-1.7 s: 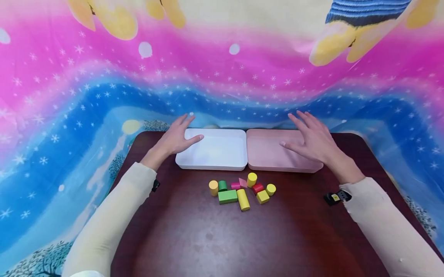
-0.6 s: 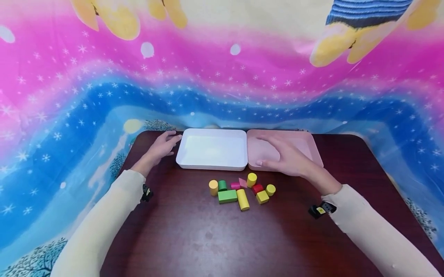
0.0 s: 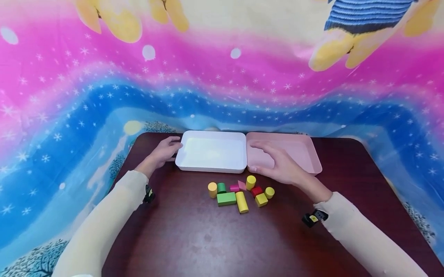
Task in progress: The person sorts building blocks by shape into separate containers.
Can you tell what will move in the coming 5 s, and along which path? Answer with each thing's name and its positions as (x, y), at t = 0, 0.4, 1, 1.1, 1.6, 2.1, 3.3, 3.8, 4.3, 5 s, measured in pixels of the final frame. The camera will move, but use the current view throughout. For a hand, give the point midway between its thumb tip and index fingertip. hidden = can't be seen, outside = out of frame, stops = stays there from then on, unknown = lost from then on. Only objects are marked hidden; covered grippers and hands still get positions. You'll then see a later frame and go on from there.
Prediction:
left hand: (182, 141) (182, 144) (182, 146) (182, 145) (182, 145) (182, 147) stops
right hand: (253, 156) (250, 157) (246, 160) (245, 160) (241, 162) (241, 163) (224, 172) (221, 176) (216, 181) (214, 187)

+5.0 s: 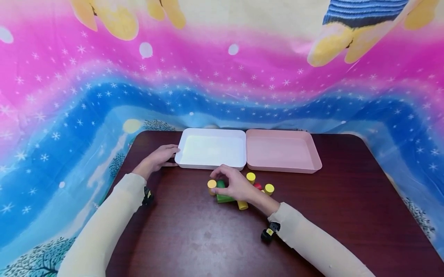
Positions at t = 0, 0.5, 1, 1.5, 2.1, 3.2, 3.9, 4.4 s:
orange cylinder block: (212, 187) (212, 188) (212, 188) (212, 188) (213, 188) (212, 183) (216, 174) (219, 167)
right hand: (213, 185) (213, 187) (214, 187) (214, 187) (214, 187) (215, 182) (217, 174) (220, 167)

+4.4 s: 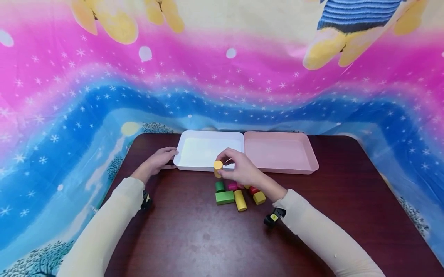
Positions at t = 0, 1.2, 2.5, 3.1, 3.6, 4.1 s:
orange cylinder block: (218, 168) (228, 157) (236, 154) (236, 158) (237, 159) (237, 163)
right hand: (219, 168) (230, 155) (238, 152) (239, 156) stops

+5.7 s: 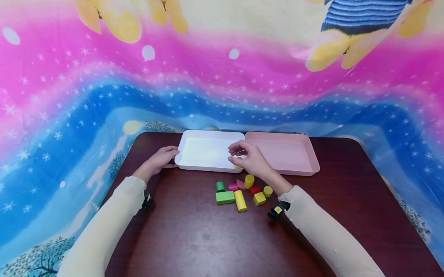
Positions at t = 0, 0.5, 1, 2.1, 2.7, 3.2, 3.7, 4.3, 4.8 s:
right hand: (231, 155) (221, 166) (216, 174) (220, 184) (220, 184) (220, 185) (219, 184) stops

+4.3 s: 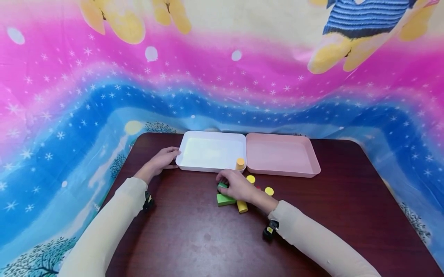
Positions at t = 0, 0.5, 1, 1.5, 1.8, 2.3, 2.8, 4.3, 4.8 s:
small dark green block: (223, 186) (221, 184) (219, 178) (221, 168) (224, 164) (229, 158) (233, 154) (243, 152) (243, 153)
right hand: (220, 185) (218, 183) (217, 177) (221, 168) (224, 163) (229, 157) (234, 152) (244, 149) (244, 149)

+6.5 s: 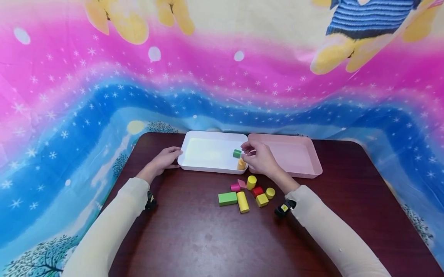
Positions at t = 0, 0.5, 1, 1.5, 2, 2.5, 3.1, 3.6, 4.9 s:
right hand: (244, 152) (240, 153) (231, 160) (225, 172) (223, 183) (225, 190) (229, 196) (229, 199) (229, 201)

